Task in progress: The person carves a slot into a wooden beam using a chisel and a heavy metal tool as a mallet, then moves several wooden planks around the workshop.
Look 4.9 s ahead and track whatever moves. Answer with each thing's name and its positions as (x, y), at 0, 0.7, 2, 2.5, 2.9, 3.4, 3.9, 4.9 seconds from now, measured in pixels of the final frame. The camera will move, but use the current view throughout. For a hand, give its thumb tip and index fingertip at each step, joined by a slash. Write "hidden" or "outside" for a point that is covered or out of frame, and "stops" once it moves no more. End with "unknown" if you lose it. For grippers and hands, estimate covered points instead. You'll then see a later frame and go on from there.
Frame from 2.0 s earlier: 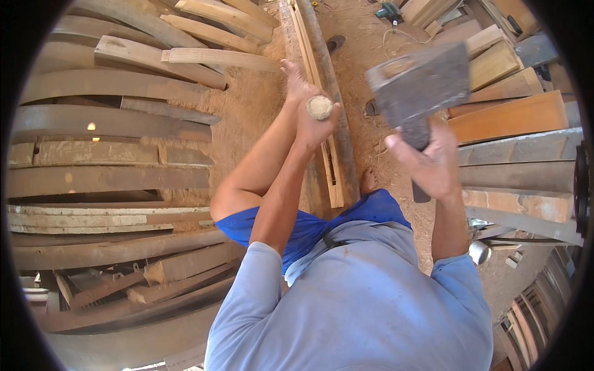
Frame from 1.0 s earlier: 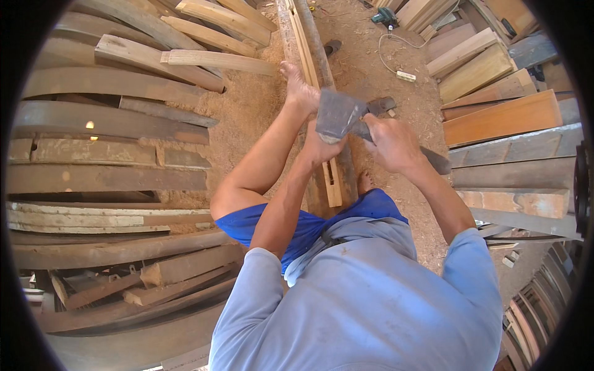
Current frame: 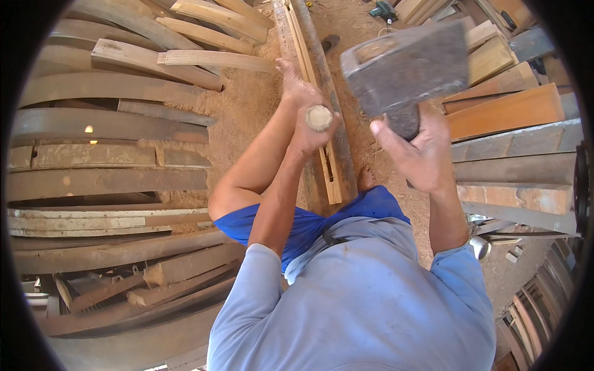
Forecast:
metal hatchet with dark handle: (406, 85) (431, 94) (349, 124) (350, 123) (412, 102) (372, 120) (356, 122) (428, 101)
chisel with dark worn handle: (318, 119) (326, 111) (329, 143) (325, 142) (320, 111) (348, 140) (328, 143) (326, 120)
left hand: (337, 119)/(332, 115) (344, 113)/(340, 109) (346, 131)/(343, 130) (343, 134)/(342, 125) (340, 111)/(336, 110) (363, 134)/(361, 128) (346, 138)/(341, 137) (344, 122)/(340, 121)
right hand: (373, 131)/(375, 109) (396, 134)/(404, 123) (369, 139)/(371, 124) (367, 146)/(369, 129) (390, 145)/(394, 127) (385, 144)/(393, 134) (368, 142)/(375, 133) (399, 144)/(403, 128)

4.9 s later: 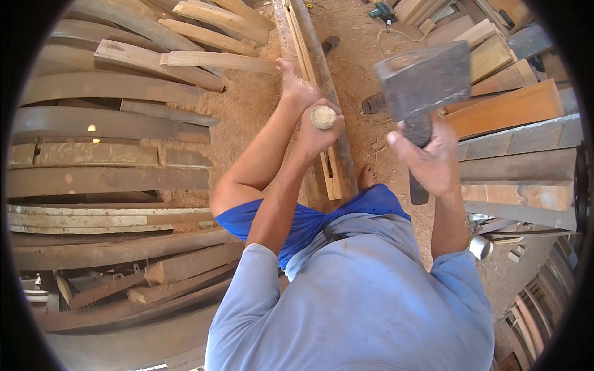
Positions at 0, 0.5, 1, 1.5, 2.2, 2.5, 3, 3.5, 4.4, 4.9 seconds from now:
metal hatchet with dark handle: (421, 93) (392, 96) (359, 99) (358, 111) (367, 120) (439, 92) (476, 78) (368, 95) (417, 96) (406, 89)
chisel with dark worn handle: (323, 118) (339, 134) (319, 147) (322, 138) (345, 142) (334, 143) (318, 152) (315, 139) (339, 143) (322, 137)
left hand: (341, 119)/(337, 118) (353, 135)/(352, 132) (337, 145)/(335, 137) (339, 135)/(337, 128) (356, 138)/(353, 132) (348, 141)/(346, 139) (339, 148)/(334, 149) (337, 138)/(333, 137) (353, 146)/(351, 142) (341, 138)/(337, 139)
right hand: (394, 136)/(398, 121) (391, 130)/(393, 118) (355, 140)/(361, 123) (357, 154)/(359, 136) (384, 144)/(388, 129) (382, 120)/(386, 100) (372, 105)/(387, 92) (361, 141)/(366, 117) (377, 128)/(384, 115) (380, 134)/(387, 114)

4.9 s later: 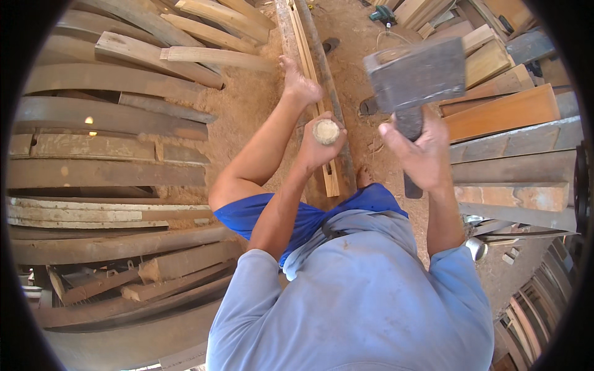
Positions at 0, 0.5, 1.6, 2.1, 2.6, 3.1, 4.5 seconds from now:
metal hatchet with dark handle: (414, 85) (391, 93) (401, 106) (403, 80) (460, 69) (370, 74) (346, 92)
chisel with dark worn handle: (326, 132) (332, 144) (325, 156) (312, 104) (325, 108) (319, 102) (323, 110)
left hand: (345, 133)/(341, 134) (349, 144)/(346, 143) (343, 155)/(340, 151) (336, 98)/(332, 98) (342, 105)/(337, 104) (337, 103)/(333, 103) (341, 108)/(335, 106)
right hand: (388, 127)/(394, 109) (386, 128)/(392, 113) (360, 137)/(361, 117) (381, 120)/(384, 99) (403, 93)/(412, 91) (364, 111)/(369, 92) (360, 109)/(370, 104)

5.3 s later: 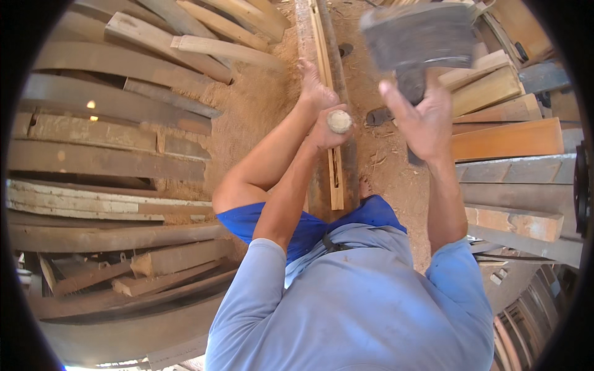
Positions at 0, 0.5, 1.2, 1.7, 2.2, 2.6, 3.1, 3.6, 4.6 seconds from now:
metal hatchet with dark handle: (416, 51) (371, 84) (397, 146) (414, 150) (415, 156) (429, 168) (428, 158) (425, 106) (316, 54)
chisel with dark worn handle: (339, 122) (338, 119) (386, 193) (397, 194) (397, 200) (410, 210) (422, 199) (434, 149) (362, 61)
long slotted wooden beam: (326, 76) (326, 76) (326, 76) (326, 76) (326, 76) (326, 76) (323, 56) (324, 58) (323, 74)
left hand: (351, 127)/(349, 124) (352, 125)/(349, 121) (403, 207)/(414, 201) (289, 171)/(270, 152) (205, 186)/(208, 179) (302, 171)/(309, 171) (306, 168)/(308, 170) (323, 164)/(319, 160) (337, 119)/(314, 125)
right hand: (381, 86)/(392, 87) (373, 126)/(382, 115) (386, 179)/(384, 175) (396, 173)/(397, 172) (397, 181)/(398, 179) (412, 189)/(411, 189) (421, 180)/(419, 178) (425, 133)/(426, 131) (343, 62)/(338, 63)

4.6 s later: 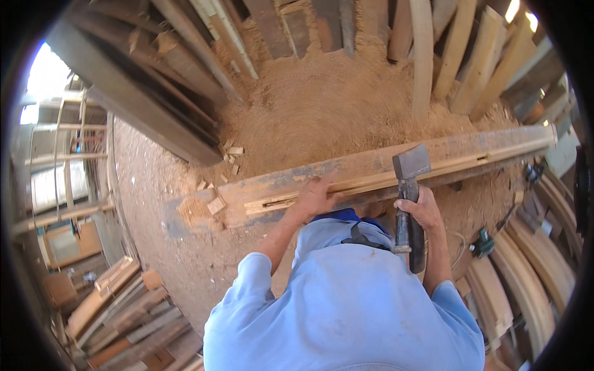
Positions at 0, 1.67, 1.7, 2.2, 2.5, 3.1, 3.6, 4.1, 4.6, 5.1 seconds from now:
metal hatchet with dark handle: (411, 170) (377, 138) (379, 135) (502, 164) (514, 239) (483, 269) (464, 276) (514, 249) (516, 245) (523, 226)
chisel with dark worn handle: (402, 225) (257, 198) (264, 190) (488, 209) (491, 262) (469, 274) hidden hidden hidden hidden
long slotted wooden beam: (385, 179) (485, 105) stops
left hand: (340, 196)/(333, 171) (269, 198)/(253, 190) (276, 190)/(260, 178) (489, 222)/(504, 222) (518, 274)/(523, 280) unknown
right hand: (399, 204)/(402, 196) (385, 167)/(389, 161) (387, 165)/(391, 159) (493, 192)/(486, 182) (502, 250)/(500, 242) (476, 269)/(472, 269) (463, 271)/(457, 275) (512, 253)/(507, 257) (517, 244)/(512, 249) (530, 223)/(524, 227)

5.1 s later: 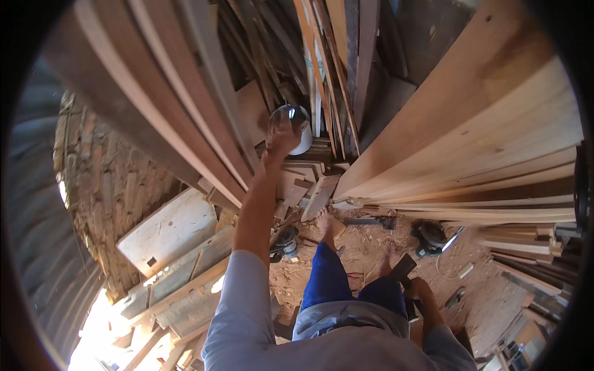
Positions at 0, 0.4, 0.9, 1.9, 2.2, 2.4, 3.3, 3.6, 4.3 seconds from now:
metal hatchet with dark handle: (403, 271) (402, 288) (397, 286) (425, 320) (426, 338) (418, 346) (465, 356) (470, 359) (463, 356)
chisel with dark worn handle: hidden hidden (402, 299) (404, 340) (409, 350) (406, 357) (454, 360) (461, 362) (483, 347)
chisel with light wooden handle: hidden hidden (287, 107) (523, 317) hidden (516, 328) (480, 352) (475, 356) (491, 344)
left hand: (299, 126)/(288, 109) (289, 95)/(283, 80) (292, 117)/(293, 105) (533, 313)/(544, 309) unknown
right hand: (405, 295)/(412, 289) (397, 309)/(403, 305) (392, 309)/(398, 302) (410, 329)/(411, 327) (414, 341)/(411, 341) (409, 348)/(405, 348) (458, 357)/(455, 357) (466, 359)/(463, 359) (459, 358)/(457, 358)

